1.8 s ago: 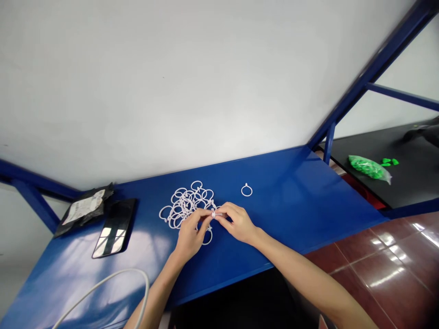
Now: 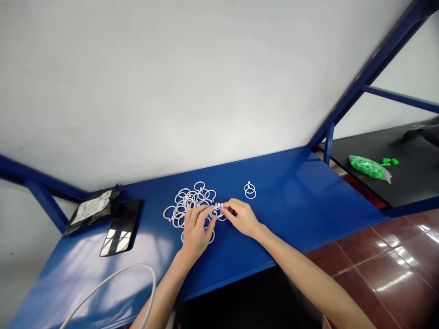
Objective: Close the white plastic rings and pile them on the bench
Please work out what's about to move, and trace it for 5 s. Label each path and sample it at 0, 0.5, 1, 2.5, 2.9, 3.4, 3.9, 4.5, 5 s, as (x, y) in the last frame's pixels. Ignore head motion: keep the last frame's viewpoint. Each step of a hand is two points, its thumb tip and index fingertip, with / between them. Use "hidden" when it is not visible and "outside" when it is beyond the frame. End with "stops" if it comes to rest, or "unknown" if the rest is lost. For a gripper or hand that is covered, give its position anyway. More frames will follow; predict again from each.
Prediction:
white plastic ring: (217, 210) (216, 216) (217, 218) (245, 190) stops
white plastic ring: hidden hidden hidden (218, 211) (216, 214) (215, 218) (218, 212) (248, 184) (245, 181)
left hand: (214, 215)/(214, 208) (213, 216)/(217, 215) (212, 218)/(221, 219) (215, 216)/(215, 208) (213, 213)/(212, 210) (210, 217)/(215, 222) (214, 215)/(216, 208) (216, 215)/(213, 213) (214, 218)/(215, 216)
right hand: (221, 210)/(221, 212) (218, 216)/(218, 218) (219, 218)/(220, 222) (222, 207)/(219, 206) (219, 211)/(216, 211) (217, 220)/(212, 221) (220, 210)/(217, 209) (251, 182)/(252, 177) (216, 218)/(217, 214)

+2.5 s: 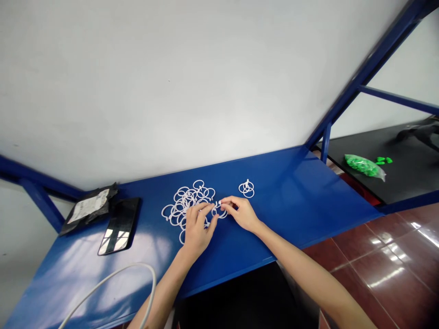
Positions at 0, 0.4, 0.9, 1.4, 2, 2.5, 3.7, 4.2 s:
white plastic ring: (217, 208) (216, 211) (215, 216) (218, 209) (247, 182) (244, 179) stops
left hand: (215, 213)/(214, 205) (213, 211)/(212, 208) (210, 214)/(215, 219) (214, 212)/(216, 206) (216, 212)/(213, 211) (213, 215)/(215, 213) (214, 214)/(218, 210) (212, 211)/(213, 210)
right hand: (222, 204)/(219, 203) (219, 208)/(216, 209) (217, 217)/(212, 218) (220, 208)/(216, 207) (250, 180)/(251, 175) (216, 215)/(217, 211) (219, 212)/(217, 207) (219, 211)/(215, 210)

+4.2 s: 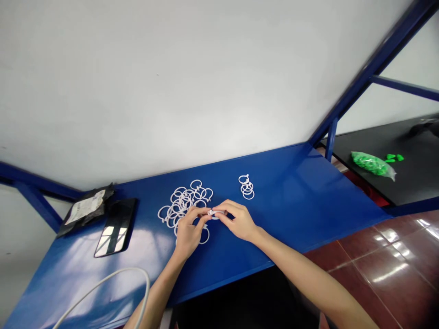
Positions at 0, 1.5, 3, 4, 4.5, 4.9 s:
white plastic ring: (215, 214) (249, 182) (253, 179) stops
white plastic ring: hidden (197, 194) (215, 212) (257, 186) stops
white plastic ring: (208, 193) (208, 193) (208, 193) (218, 199) (217, 208) (217, 213)
left hand: (209, 213)/(211, 212) (204, 198)/(202, 197) (211, 212)/(217, 214) (217, 209)/(219, 206) (215, 209)/(216, 208) (215, 211)/(216, 215)
right hand: (216, 213)/(211, 212) (245, 184)/(245, 184) (220, 213)/(213, 213) (228, 200)/(221, 196) (219, 209)/(217, 208) (219, 213)/(216, 215)

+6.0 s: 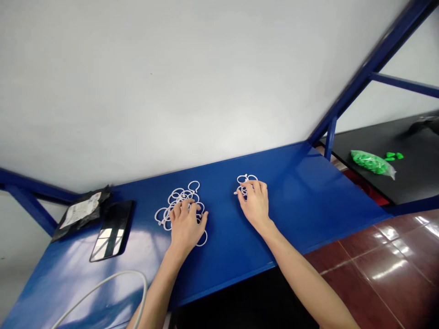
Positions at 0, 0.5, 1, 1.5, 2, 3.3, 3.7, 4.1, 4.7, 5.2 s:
white plastic ring: hidden (206, 215) (208, 217) (209, 222) (210, 216) (228, 184) stops
white plastic ring: hidden hidden hidden hidden hidden (214, 213) (213, 216) (214, 218) (235, 190) (244, 187)
white plastic ring: (202, 238) (202, 238) (202, 238) (202, 238) (202, 238) (202, 238) (202, 238) (202, 238) (202, 238) (207, 229)
left hand: (203, 211)/(199, 210) (212, 214)/(212, 215) (212, 213)/(213, 208) (213, 214)/(216, 215) (212, 214)/(216, 211) (211, 212)/(212, 210) (213, 213)/(215, 210) (214, 215)/(216, 218) (200, 221)/(207, 214) (205, 216)/(206, 219)
right hand: (239, 189)/(240, 185) (214, 215)/(211, 216) (216, 212)/(215, 211) (218, 214)/(215, 216) (214, 215)/(214, 215) (216, 210)/(215, 210) (216, 214)/(215, 217) (216, 218)/(214, 223) (233, 193)/(231, 191) (208, 232)/(207, 221)

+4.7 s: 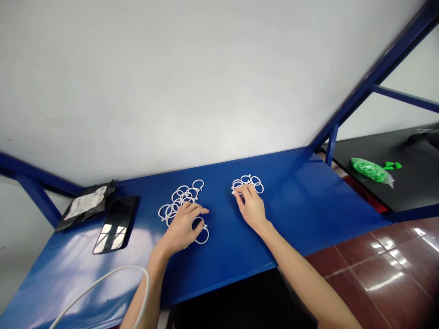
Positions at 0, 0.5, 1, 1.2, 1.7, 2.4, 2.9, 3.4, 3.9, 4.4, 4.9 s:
white plastic ring: (202, 235) (210, 227) (211, 220) (214, 215) (215, 219) (243, 188) (242, 187) (242, 187) (242, 187) hidden hidden
white plastic ring: hidden hidden hidden hidden hidden (204, 218) (215, 213) (215, 215) (217, 219) (237, 190) (239, 187)
left hand: (203, 219)/(209, 213) (208, 214)/(208, 217) (202, 210)/(211, 210) (210, 213)/(212, 211) (212, 215)/(216, 220) (211, 217)/(207, 212) (213, 214)/(214, 211) (213, 213)/(214, 213) (210, 217)/(216, 223) (210, 207)/(213, 200) (206, 192)/(207, 193)
right hand: (236, 193)/(233, 191) (210, 230)/(209, 220) (214, 220)/(213, 222) (218, 213)/(216, 214) (218, 217)/(215, 221) (241, 189)/(241, 185) (219, 213)/(215, 211) (217, 213)/(216, 215) (217, 218)/(217, 222) (233, 193)/(231, 194) (232, 196)/(228, 194)

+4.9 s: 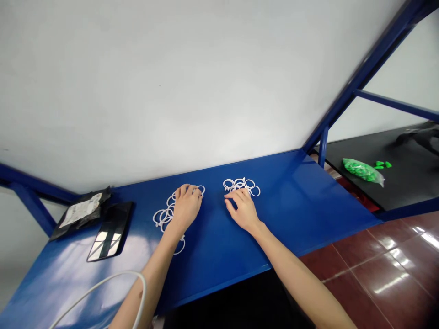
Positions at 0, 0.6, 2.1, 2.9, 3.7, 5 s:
white plastic ring: (200, 190) (210, 217) (239, 189) stops
white plastic ring: hidden hidden (184, 206) (206, 221) (216, 216) (214, 211)
left hand: (201, 196)/(203, 197) (207, 213)/(208, 210) (180, 212)/(188, 203) (203, 215)/(206, 217) (210, 216)/(212, 213) (203, 211)/(206, 205)
right hand: (227, 200)/(223, 198) (213, 216)/(211, 215) (236, 191)/(234, 189) (205, 233)/(203, 226) (213, 221)/(213, 218) (214, 214)/(212, 216)

